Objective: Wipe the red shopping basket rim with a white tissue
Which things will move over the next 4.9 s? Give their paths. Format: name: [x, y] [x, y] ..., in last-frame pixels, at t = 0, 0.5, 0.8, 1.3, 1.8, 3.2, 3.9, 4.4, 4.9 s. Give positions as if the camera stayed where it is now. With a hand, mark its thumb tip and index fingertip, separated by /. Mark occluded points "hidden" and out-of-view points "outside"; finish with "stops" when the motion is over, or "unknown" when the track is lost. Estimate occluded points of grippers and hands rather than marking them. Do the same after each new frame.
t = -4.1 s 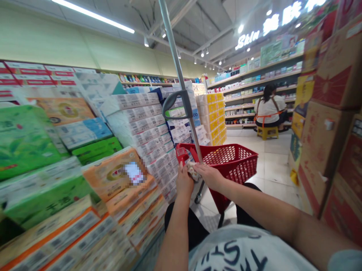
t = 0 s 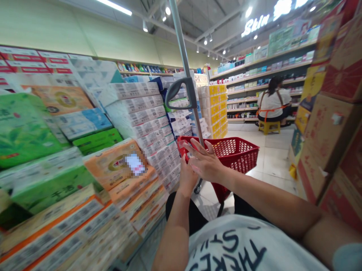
white tissue: [191, 157] [195, 164] [205, 154] [218, 157] [203, 159] [202, 160] [205, 159] [204, 159] [210, 161]
left hand: [196, 166]/[194, 156] [194, 167]/[194, 156] [197, 164]/[192, 155] [190, 160]/[190, 154] [199, 157]/[186, 147] [200, 167]/[201, 157] stops
right hand: [193, 164]/[189, 165] [202, 168]/[193, 160] [211, 156]/[204, 150] [218, 158]/[214, 156] [205, 163]/[203, 158] [205, 164]/[201, 156] [208, 164]/[204, 160] stops

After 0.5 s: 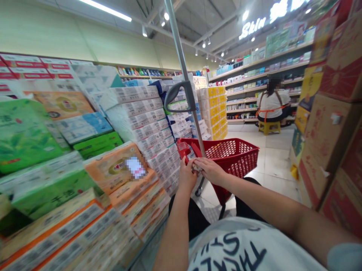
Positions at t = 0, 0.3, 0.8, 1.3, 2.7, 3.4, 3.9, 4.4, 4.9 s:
white tissue: [195, 166] [205, 156] [218, 158] [203, 161] [203, 162] [206, 161] [205, 161] [211, 163] [209, 163]
left hand: [194, 169]/[194, 159] [197, 166]/[192, 157] [191, 162]/[190, 156] [199, 159]/[186, 149] [201, 169]/[201, 159] stops
right hand: [202, 170]/[193, 162] [211, 158]/[204, 152] [219, 160]/[214, 157] [205, 165]/[203, 160] [205, 166]/[201, 158] [208, 166]/[204, 162] [208, 166]/[204, 162] [209, 165]/[206, 163] [212, 166]/[208, 163]

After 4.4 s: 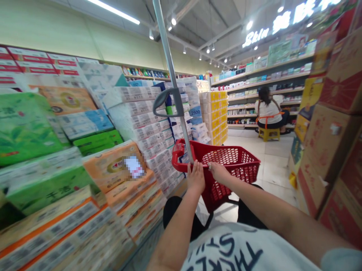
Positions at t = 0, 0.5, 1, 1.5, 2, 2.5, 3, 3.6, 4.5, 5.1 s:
red shopping basket cart: [218, 166] [216, 165] [215, 165] [213, 166] [212, 165] [213, 165] [212, 166] [211, 164] [205, 167] [205, 167]
white tissue: [210, 166] [208, 165] [208, 166] [210, 168] [208, 168] [206, 168] [217, 169] [220, 167] [213, 171] [211, 171]
right hand: [208, 168]/[205, 165] [211, 168]/[208, 165] [214, 170]/[208, 163] [212, 172]/[205, 163] [213, 172]/[207, 164] [210, 172]/[204, 165] [216, 171]/[211, 166] [221, 170]/[217, 166] [216, 174]/[210, 168] [212, 173]/[208, 171]

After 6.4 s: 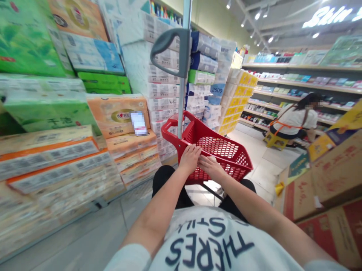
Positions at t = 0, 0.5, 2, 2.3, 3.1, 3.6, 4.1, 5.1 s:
white tissue: [210, 159] [208, 163] [212, 157] [211, 163] [211, 158] [212, 152] [211, 156] [207, 159]
left hand: [197, 157]/[202, 149] [195, 158]/[202, 149] [197, 161]/[204, 150] [196, 161]/[204, 150] [197, 160]/[204, 150] [198, 160]/[204, 150] [193, 156]/[201, 147] [186, 150]/[192, 142]
right hand: [204, 169]/[198, 166] [200, 171]/[195, 170] [208, 167]/[203, 164] [210, 168]/[205, 167] [211, 163]/[207, 163] [215, 159]/[208, 157] [214, 160]/[206, 157] [212, 169]/[203, 163]

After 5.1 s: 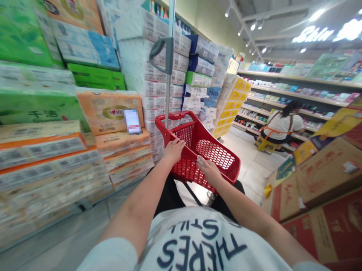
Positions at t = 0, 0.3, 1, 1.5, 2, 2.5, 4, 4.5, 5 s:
white tissue: [200, 160] [199, 160] [193, 163] [190, 162] [192, 162] [193, 162] [194, 163] [193, 168] [194, 162]
left hand: [180, 150]/[186, 143] [181, 151]/[186, 144] [183, 152]/[187, 145] [184, 152]/[187, 145] [183, 151]/[187, 144] [184, 152]/[188, 145] [187, 157]/[192, 150] stops
right hand: [205, 170]/[197, 164] [203, 173]/[195, 166] [200, 172]/[191, 166] [198, 172]/[188, 167] [195, 173]/[190, 169] [197, 174]/[191, 170] [197, 173]/[191, 169] [197, 174]/[190, 171] [199, 172]/[191, 168]

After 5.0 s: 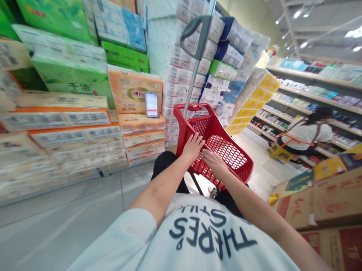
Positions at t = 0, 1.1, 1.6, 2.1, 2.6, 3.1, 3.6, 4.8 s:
white tissue: [204, 154] [205, 156] [207, 154] [208, 151] [209, 153] [210, 152] [209, 152] [212, 155]
right hand: [208, 165]/[200, 159] [209, 165]/[201, 160] [210, 161]/[203, 155] [213, 159]/[204, 152] [214, 160]/[206, 150] [214, 160]/[208, 150] [213, 157]/[207, 149] [216, 159]/[214, 150]

